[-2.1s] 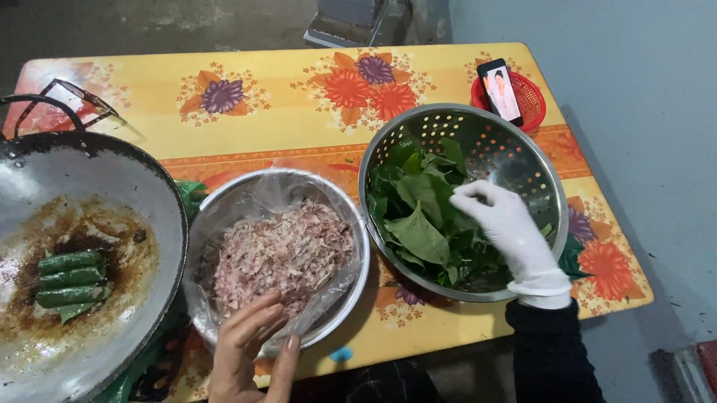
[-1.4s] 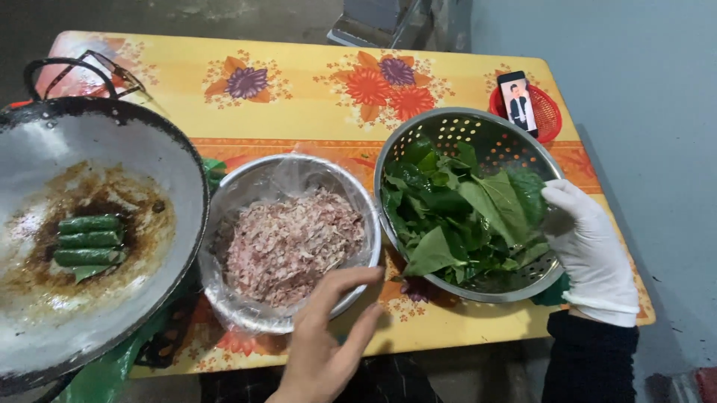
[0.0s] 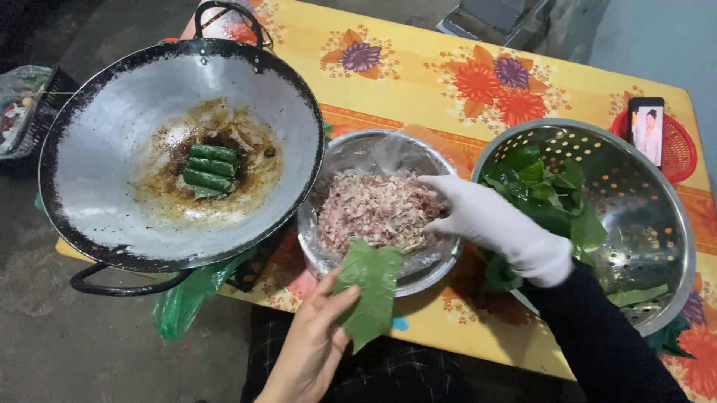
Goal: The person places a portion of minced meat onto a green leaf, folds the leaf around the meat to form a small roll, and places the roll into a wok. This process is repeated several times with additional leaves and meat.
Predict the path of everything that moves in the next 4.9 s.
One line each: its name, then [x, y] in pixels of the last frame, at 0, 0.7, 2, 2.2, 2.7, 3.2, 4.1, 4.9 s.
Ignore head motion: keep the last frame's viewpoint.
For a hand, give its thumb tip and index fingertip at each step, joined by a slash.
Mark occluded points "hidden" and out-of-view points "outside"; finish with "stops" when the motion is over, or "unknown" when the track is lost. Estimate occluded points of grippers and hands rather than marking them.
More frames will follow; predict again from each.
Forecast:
green leaf wrapper: [367, 291] [343, 285] [340, 256] [363, 261] [360, 266] [358, 266] [359, 269] [361, 284]
portion of minced meat: hidden [428, 205] [402, 204] [368, 234] [345, 242] [346, 244] [358, 234] [343, 257]
left hand: [358, 287]/[344, 262] [330, 283]/[322, 256] [335, 260]/[317, 232] [353, 251]/[335, 226] [335, 253]/[328, 238] [348, 253]/[325, 237] [335, 262]/[330, 246] [336, 261]/[348, 243]
right hand: [427, 234]/[418, 176] [422, 219]/[418, 199] [387, 213]/[390, 202] [362, 251]/[356, 228] [354, 253]/[352, 237] [360, 252]/[353, 234] [367, 246]/[350, 223] [350, 267]/[339, 250]

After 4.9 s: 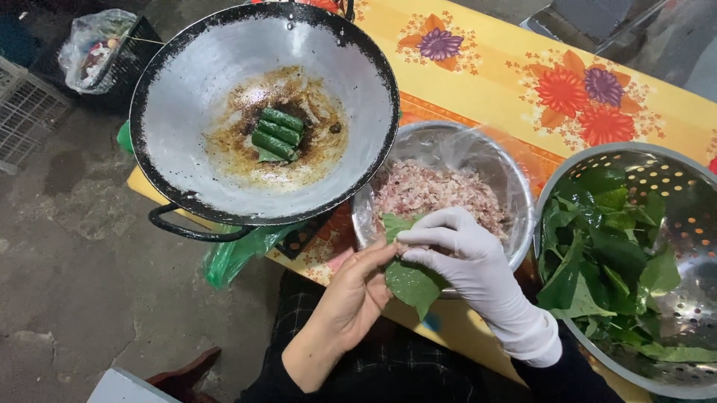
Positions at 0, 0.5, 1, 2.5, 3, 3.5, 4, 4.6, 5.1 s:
green leaf wrapper: [412, 275] [410, 280] [400, 270] [409, 275] [410, 272] [414, 279] [403, 274] [347, 223] [293, 217]
left hand: [394, 248]/[405, 232] [403, 248]/[415, 235] [410, 250]/[401, 231] [388, 240]/[404, 237] [401, 249]/[398, 223] [410, 255]/[412, 226] [395, 241]/[399, 233] [358, 235]/[361, 223] [291, 223]/[285, 201]
right hand: [408, 256]/[401, 238] [402, 253]/[395, 228] [417, 254]/[414, 244] [408, 265]/[410, 222] [415, 256]/[410, 224] [424, 254]/[419, 223] [432, 264]/[405, 239] [375, 225]/[377, 218] [324, 222]/[326, 207]

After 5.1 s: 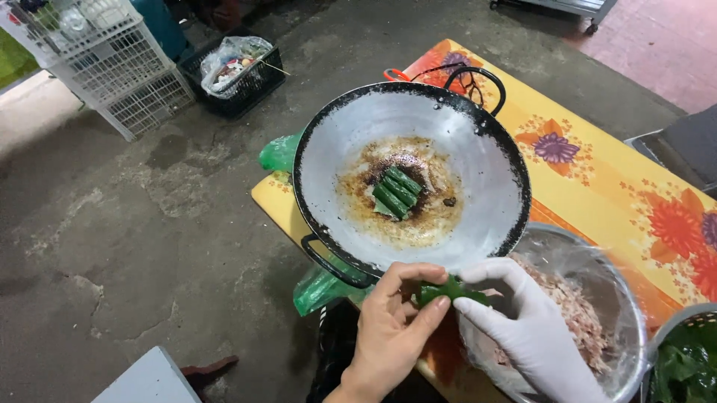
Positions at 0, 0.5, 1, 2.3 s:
green leaf wrapper: [450, 294] [367, 204] [367, 198] [513, 250]
left hand: [446, 298]/[443, 275] [347, 301]/[314, 263] [322, 305]/[291, 268] outside/[644, 388]
right hand: [459, 301]/[463, 287] [378, 210]/[381, 205] [381, 208]/[380, 207] outside

